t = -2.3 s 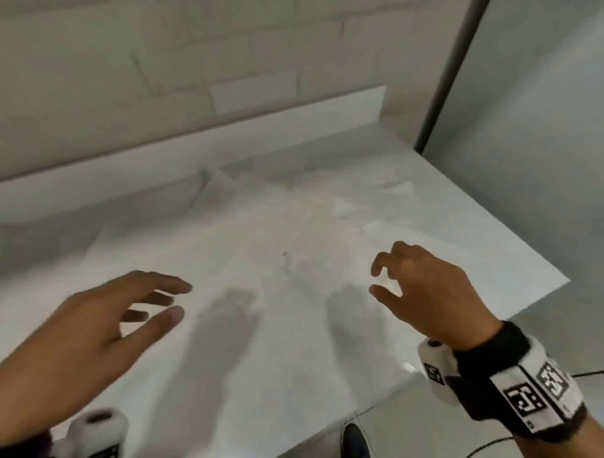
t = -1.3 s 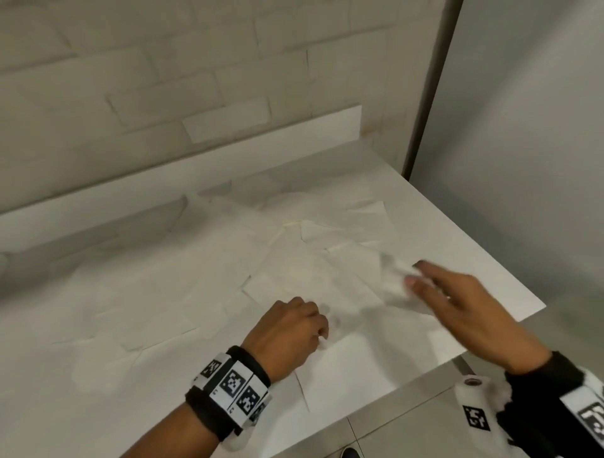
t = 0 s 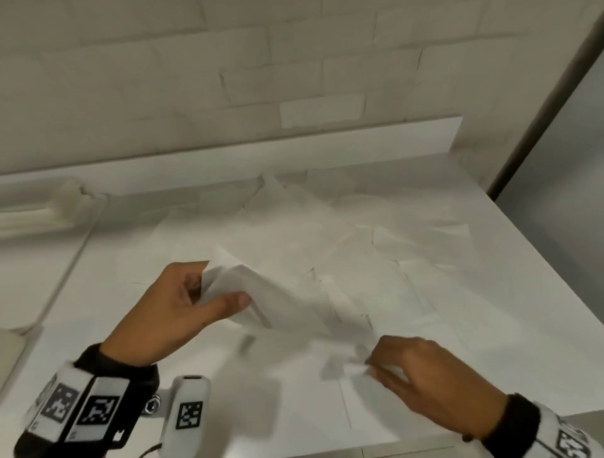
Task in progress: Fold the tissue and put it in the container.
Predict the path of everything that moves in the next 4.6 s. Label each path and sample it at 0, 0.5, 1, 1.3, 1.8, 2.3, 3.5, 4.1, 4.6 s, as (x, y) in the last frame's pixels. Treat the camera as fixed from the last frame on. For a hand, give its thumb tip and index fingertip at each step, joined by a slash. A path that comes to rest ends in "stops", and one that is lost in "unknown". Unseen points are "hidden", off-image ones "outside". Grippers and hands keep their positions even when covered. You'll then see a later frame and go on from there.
bunch of white tissues: (274, 307) (300, 313) (242, 342) (228, 301) (162, 311) outside hidden hidden hidden
bunch of white tissues: hidden hidden hidden hidden hidden hidden (388, 359) (339, 285) (268, 299)
left hand: (253, 295)/(250, 295) (295, 287)/(299, 278) (229, 312)/(245, 291) (202, 304)/(216, 274) (147, 308)/(162, 286) outside (171, 311)/(186, 295) (341, 312)/(341, 297) (255, 292)/(271, 288)
right hand: (366, 368)/(363, 370) (326, 256)/(295, 258) (256, 308)/(240, 281) (237, 307)/(226, 282) (197, 335)/(192, 313) outside (360, 408)/(363, 358) (371, 312)/(366, 306) (350, 413)/(333, 394)

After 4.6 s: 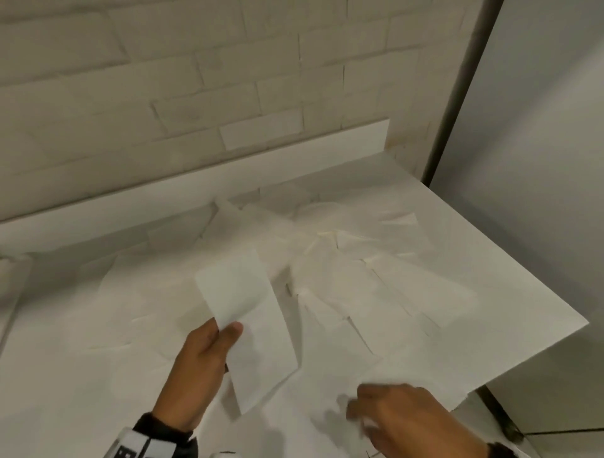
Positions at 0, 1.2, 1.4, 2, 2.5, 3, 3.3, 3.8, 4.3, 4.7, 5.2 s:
bunch of white tissues: (249, 328) (384, 360) (412, 373) (347, 336) (332, 333) (349, 315) (315, 291) (279, 276) (247, 329) (284, 331) (300, 316)
left hand: (236, 324)/(252, 315) (365, 389)/(370, 381) (391, 381)/(401, 371) (330, 364)/(307, 261) (311, 330)/(323, 306) (306, 316)/(321, 286) (289, 278)/(299, 283) (273, 280)/(258, 261) (231, 306)/(228, 301) (260, 277)/(284, 280) (285, 302)/(288, 287)
right hand: (356, 419)/(335, 405) (409, 270)/(427, 300) (399, 311)/(420, 342) (355, 234)/(341, 241) (313, 248)/(306, 277) (340, 220)/(321, 261) (348, 205)/(305, 234) (305, 236)/(289, 252) (335, 261)/(333, 261) (261, 350)/(274, 343) (312, 279)/(300, 270)

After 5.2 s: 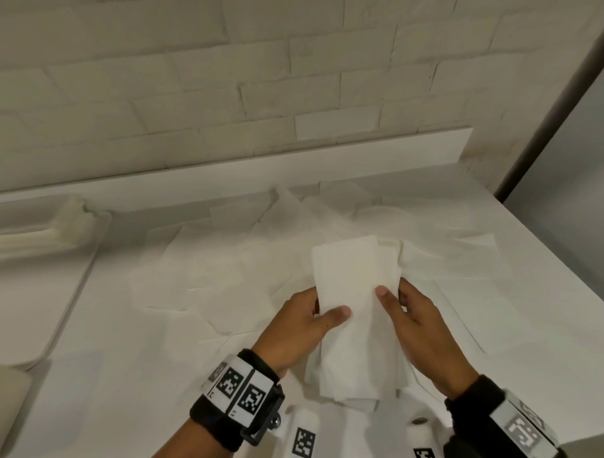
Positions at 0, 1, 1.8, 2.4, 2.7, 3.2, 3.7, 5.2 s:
bunch of white tissues: (357, 321) (381, 334) (388, 319) (402, 306) (395, 326) (144, 313) outside outside
left hand: (348, 304)/(351, 289) (368, 326)/(370, 311) (374, 325)/(378, 306) (398, 315)/(387, 296) (390, 339)/(381, 316) (135, 291)/(154, 274) outside (161, 339)/(152, 299)
right hand: (382, 286)/(368, 274) (401, 319)/(401, 294) (390, 337)/(403, 308) (403, 314)/(412, 295) (381, 340)/(386, 316) (182, 342)/(171, 311) outside (210, 286)/(220, 303)

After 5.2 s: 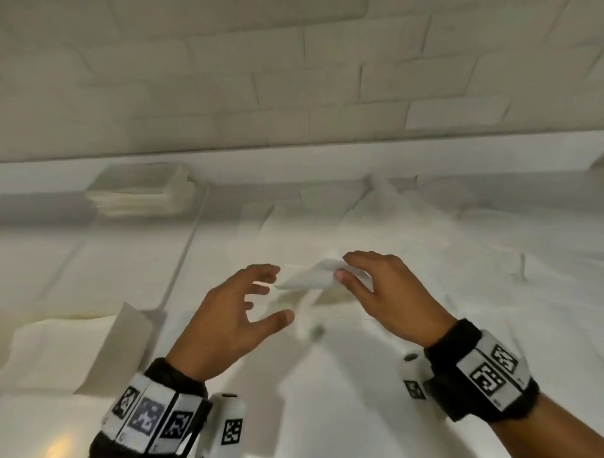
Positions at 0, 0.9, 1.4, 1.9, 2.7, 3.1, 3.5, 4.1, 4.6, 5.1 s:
bunch of white tissues: (319, 277) (282, 284) (338, 277) (320, 295) (233, 286) (233, 296) (273, 284) (240, 267) (311, 296) (309, 303)
left hand: (296, 316)/(284, 275) (273, 276)/(284, 280) (303, 257)/(313, 247) (300, 267)/(300, 257) (213, 299)/(219, 298) (204, 286)/(214, 273) (259, 242)/(265, 243) (227, 247)/(225, 228) (289, 283)/(297, 260) (278, 288)/(292, 278)
right hand: (338, 272)/(347, 290) (366, 239)/(369, 245) (348, 231)/(344, 251) (349, 233)/(350, 253) (271, 244)/(289, 228) (291, 237)/(283, 236) (290, 275)/(282, 265) (298, 259)/(288, 246) (304, 230)/(293, 212) (338, 277)/(327, 272)

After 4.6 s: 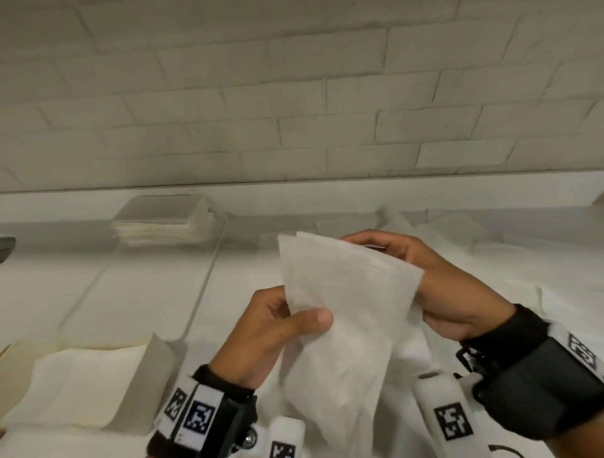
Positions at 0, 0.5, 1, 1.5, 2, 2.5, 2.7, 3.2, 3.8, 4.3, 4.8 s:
bunch of white tissues: (344, 330) (337, 337) (349, 352) (379, 312) (378, 336) (221, 328) (117, 331) (35, 365) (86, 389) stops
white tissue: hidden hidden hidden hidden hidden hidden hidden hidden hidden (308, 325) (369, 301)
left hand: (333, 318)/(335, 296) (310, 321)/(322, 312) (343, 348)/(346, 325) (353, 329)/(357, 301) (365, 358)/(370, 345) (225, 320)/(238, 303) (118, 317)/(141, 303) outside (40, 386)/(68, 384) (140, 342)/(155, 333) (369, 314)/(361, 283)
right hand: (346, 268)/(333, 250) (374, 313)/(361, 307) (363, 331)/(370, 303) (374, 327)/(385, 307) (370, 361)/(374, 346) (249, 356)/(252, 320) (137, 358)/(148, 324) (61, 355)/(70, 332) (90, 350)/(93, 336) (341, 333)/(313, 320) (366, 273)/(354, 247)

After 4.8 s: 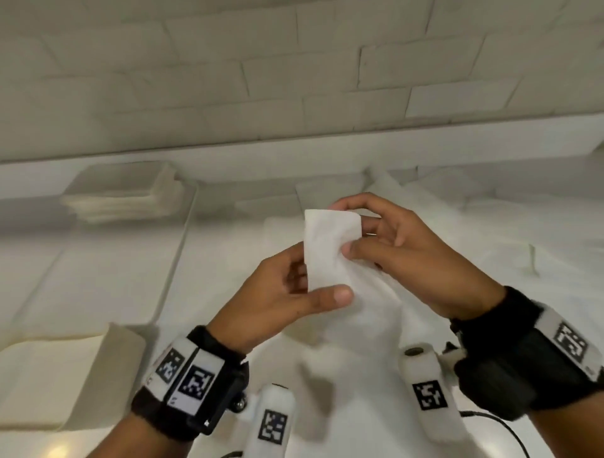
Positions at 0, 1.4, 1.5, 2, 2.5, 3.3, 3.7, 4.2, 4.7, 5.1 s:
white tissue: (347, 279) (221, 294) (212, 305) (10, 338) (28, 382) hidden hidden hidden hidden hidden
small bunch of white tissues: hidden hidden hidden hidden hidden (351, 279) (351, 279) (337, 283) (338, 297) (325, 319)
left hand: (347, 294)/(340, 256) (202, 284)/(219, 265) (195, 283)/(208, 264) outside outside (112, 300)/(129, 299) (366, 267)/(346, 266) (352, 275)/(346, 277) (383, 302)/(391, 301) (363, 302)/(366, 292)
right hand: (343, 246)/(328, 216) (234, 306)/(251, 272) (237, 312)/(238, 298) (39, 322)/(65, 314) (64, 356)/(76, 344) (348, 296)/(342, 279) (416, 316)/(401, 290) (459, 294)/(450, 289) (441, 348)/(423, 338) (423, 210)/(421, 225)

